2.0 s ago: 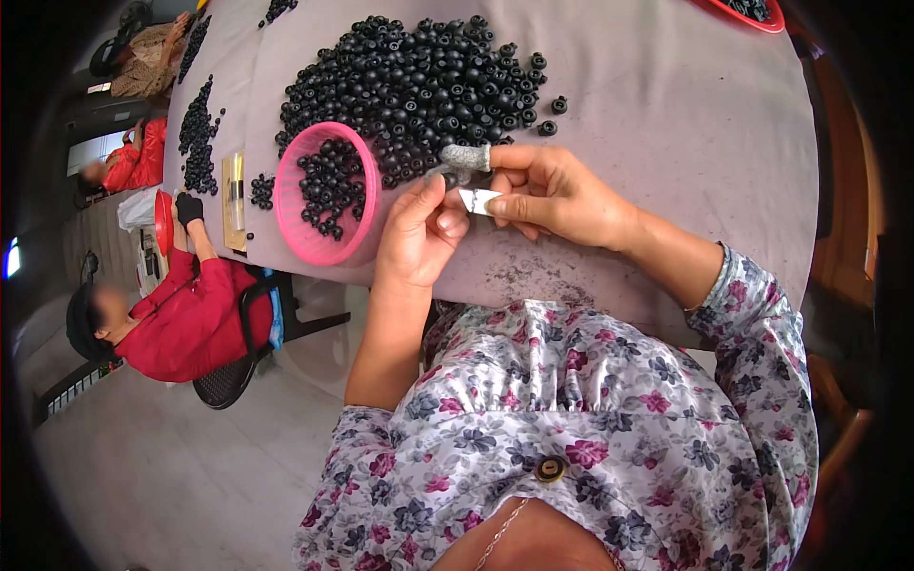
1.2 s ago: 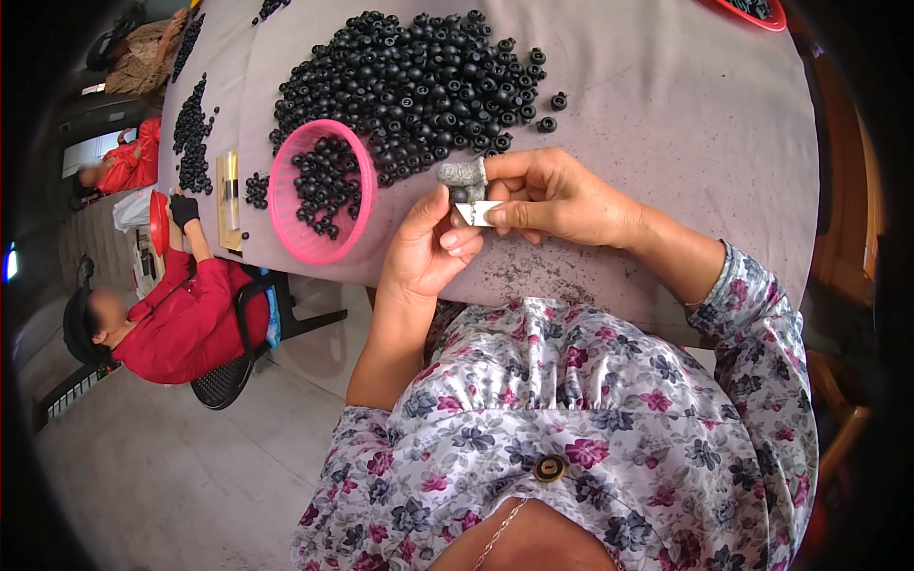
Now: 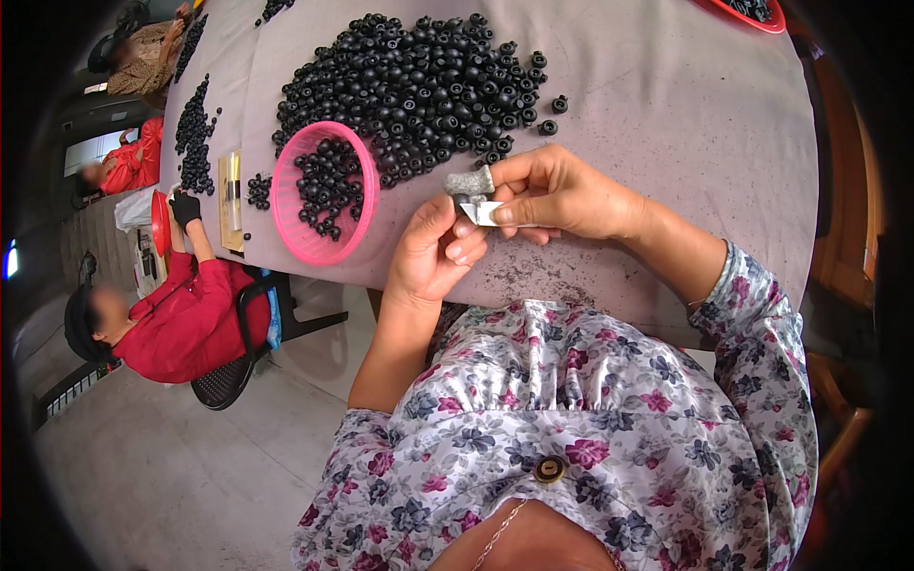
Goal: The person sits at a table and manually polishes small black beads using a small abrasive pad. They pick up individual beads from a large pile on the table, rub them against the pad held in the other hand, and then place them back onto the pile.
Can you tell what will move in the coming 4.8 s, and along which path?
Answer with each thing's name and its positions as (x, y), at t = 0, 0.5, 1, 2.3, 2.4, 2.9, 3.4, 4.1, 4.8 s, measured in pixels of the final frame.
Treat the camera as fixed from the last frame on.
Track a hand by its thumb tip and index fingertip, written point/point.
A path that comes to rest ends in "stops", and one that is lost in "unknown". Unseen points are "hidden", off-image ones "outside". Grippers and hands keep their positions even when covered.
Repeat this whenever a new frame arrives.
small white-wrapped blade: (491, 214) (491, 206) (493, 212) (518, 176) (518, 176) (511, 187) (487, 204) stops
left hand: (436, 196)/(466, 204) (444, 200)/(468, 206) (439, 196)/(465, 202) (468, 192)/(442, 202) (466, 190)/(442, 201) (469, 190)/(461, 189) (436, 184)/(459, 193) (436, 186)/(464, 195) (441, 192)/(472, 192)
right hand: (497, 218)/(486, 219) (494, 209)/(481, 213) (500, 215)/(479, 213) (503, 158)/(500, 168) (503, 157)/(498, 168) (495, 176)/(488, 180) (494, 211)/(467, 191) (497, 218)/(466, 200) (497, 211)/(476, 212)

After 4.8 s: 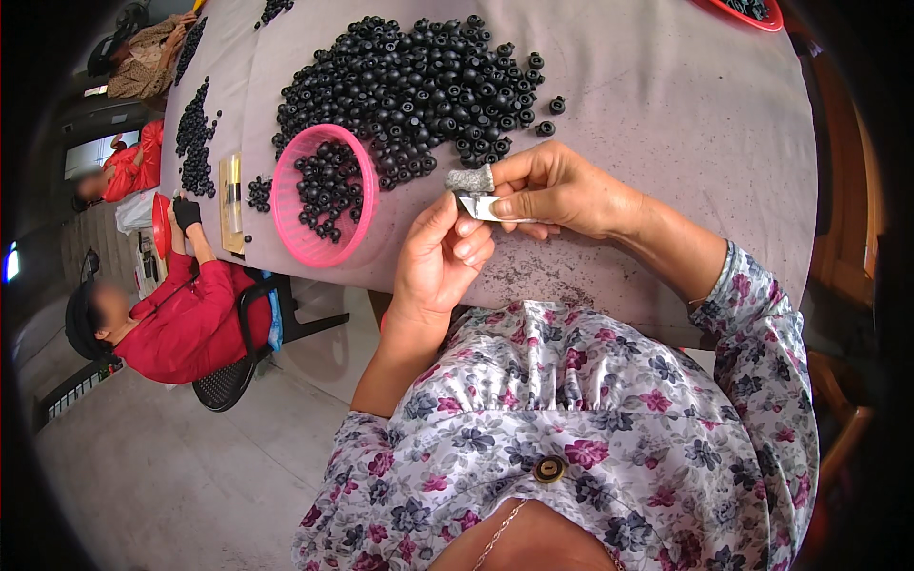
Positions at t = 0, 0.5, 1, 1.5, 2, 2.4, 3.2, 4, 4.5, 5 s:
small white-wrapped blade: (491, 208) (493, 205) (495, 202) (524, 167) (524, 167) (524, 167) (517, 171) (489, 202) (487, 204) (493, 199)
black bead: hidden hidden hidden hidden hidden (485, 182) (489, 186) (457, 186) (457, 191) (462, 196)
left hand: (440, 192)/(471, 193) (439, 193)/(466, 196) (428, 189)/(457, 202) (455, 173)/(452, 171) (482, 184)/(474, 175) (474, 188)/(447, 191) (492, 189)/(475, 189) (431, 178)/(455, 188) (433, 180)/(456, 193) (436, 188)/(472, 187)
right hand: (495, 211)/(474, 212) (498, 209)/(476, 207) (496, 199)/(479, 199) (511, 141)/(497, 147) (510, 141)/(495, 147) (507, 142)/(499, 150) (502, 151)/(489, 157) (494, 212)/(470, 195) (493, 216)/(467, 198) (496, 208)/(477, 204)

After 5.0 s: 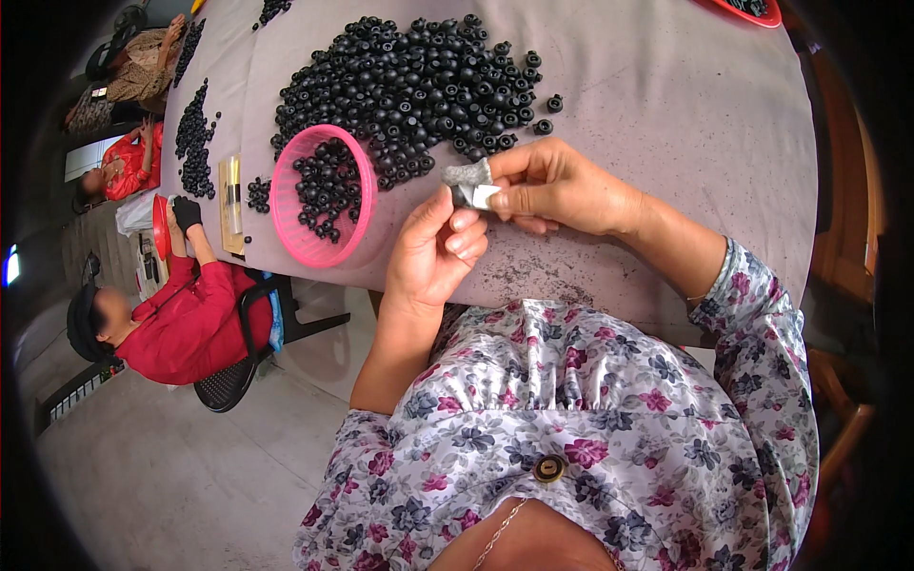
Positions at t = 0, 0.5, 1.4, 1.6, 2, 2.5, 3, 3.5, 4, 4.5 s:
small white-wrapped blade: (490, 198) (488, 204) (494, 190) (517, 167) (529, 148) (495, 158) (487, 216) (488, 212) stops
black bead: (460, 196) (458, 194) (423, 196) hidden hidden hidden hidden hidden hidden hidden
black bead: hidden hidden hidden (516, 191) (516, 191) (469, 191) (453, 198) (457, 202) (459, 208) (461, 210)
left hand: (433, 188)/(470, 187) (432, 184)/(456, 191) (388, 182)/(417, 206) (295, 173)/(339, 185) (513, 194)/(486, 189) (473, 196)/(472, 180) (424, 189)/(453, 200) (428, 190)/(456, 203) (434, 195)/(461, 208) (435, 195)/(465, 205)
right hand: (494, 207)/(474, 204) (495, 217)/(469, 203) (494, 193)/(480, 191) (501, 154)/(492, 160) (512, 123)/(498, 127) (498, 166)/(489, 168) (495, 229)/(465, 206) (498, 225)/(472, 208) (499, 225)/(477, 216) (497, 216)/(474, 213)

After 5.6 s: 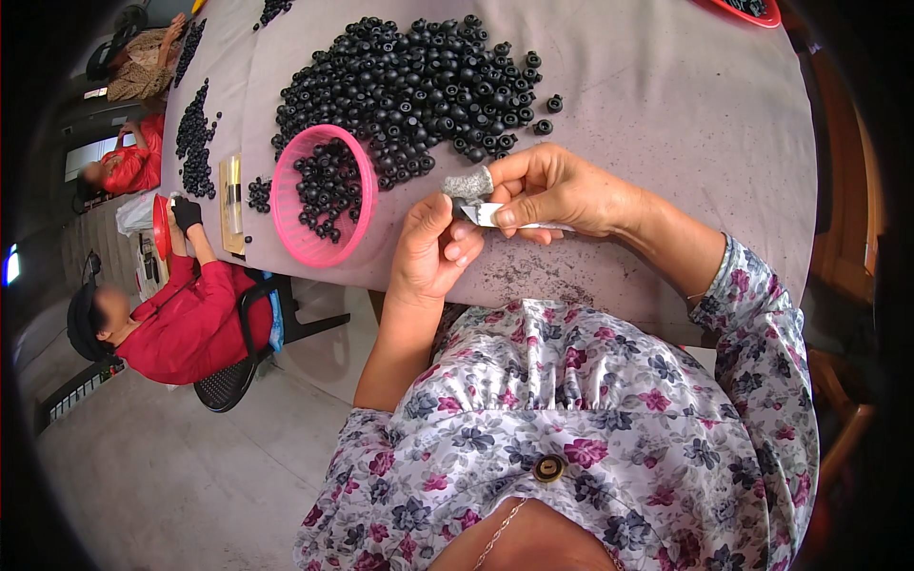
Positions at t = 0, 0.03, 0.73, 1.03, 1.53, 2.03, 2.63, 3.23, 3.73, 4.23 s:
small white-wrapped blade: (493, 216) (493, 216) (506, 194) (512, 127) (531, 114) (503, 143) (497, 201) stops
black bead: hidden hidden hidden (527, 181) (529, 179) (476, 172) (470, 186) (469, 193) (468, 196) (470, 203)
left hand: (432, 193)/(465, 202) (432, 194)/(464, 203) (348, 184)/(348, 187) (435, 191)/(420, 193) (522, 181)/(502, 180) (466, 176)/(470, 183) (443, 176)/(471, 177) (440, 186)/(461, 196) (440, 189)/(469, 188) (444, 195)/(481, 192)
right hand: (499, 220)/(477, 213) (498, 220)/(478, 213) (494, 192)/(487, 194) (512, 133)/(501, 135) (522, 102)/(509, 104) (504, 154)/(481, 131) (498, 214)/(471, 189) (504, 221)/(478, 208) stops

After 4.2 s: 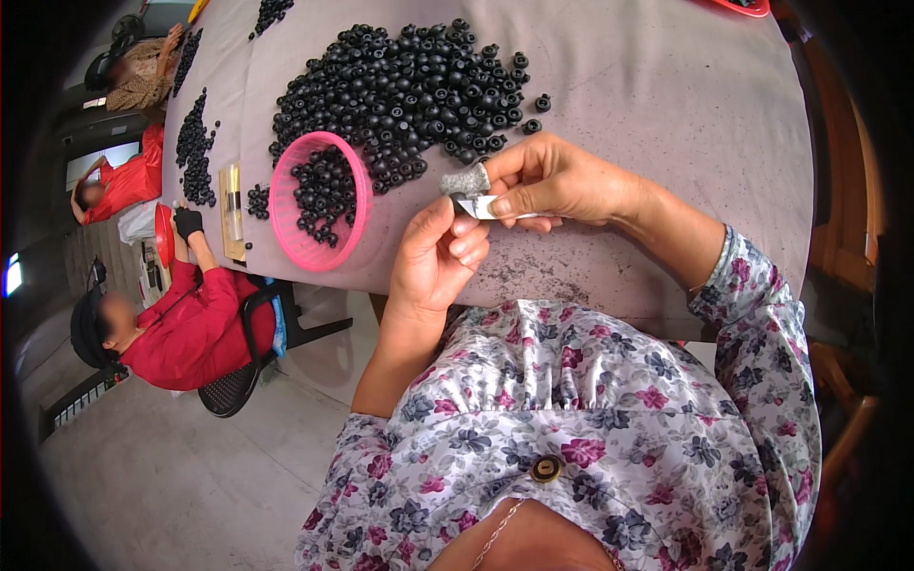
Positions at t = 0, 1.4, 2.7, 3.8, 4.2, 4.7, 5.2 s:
small white-wrapped blade: (488, 208) (504, 169) (510, 153) (485, 165) (486, 191) (485, 196) (485, 200)
black bead: hidden hidden (464, 144) (450, 157) (455, 172) (455, 182) (457, 189)
left hand: (436, 198)/(473, 193) (311, 171)/(352, 185) (457, 151)/(441, 152) (441, 161)/(450, 161) (432, 167)/(449, 174) (431, 174)/(449, 193) (436, 183)/(458, 187)
right hand: (495, 215)/(470, 210) (492, 164)/(490, 173) (496, 141)/(495, 153) (488, 170)/(479, 167) (486, 201)/(467, 175) (487, 206)/(467, 190) (492, 208)/(478, 207)

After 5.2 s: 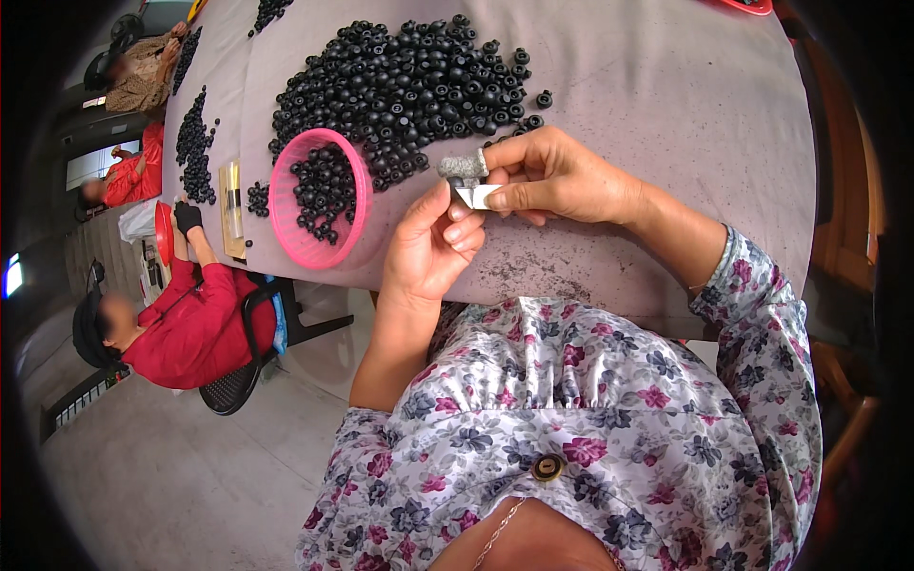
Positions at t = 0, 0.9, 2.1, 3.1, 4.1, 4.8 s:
small white-wrapped blade: (486, 197) (490, 200) (491, 206) (491, 203) (525, 130) (489, 156)
left hand: (435, 180)/(458, 184) (435, 185)/(465, 182) (433, 195)/(458, 195) (437, 192)/(468, 187) (379, 176)/(416, 179) (476, 192)/(470, 183)
right hand: (492, 205)/(478, 204) (493, 206)/(468, 196) (493, 205)/(470, 204) (497, 205)/(476, 201) (509, 114)/(493, 114) (494, 162)/(484, 163)

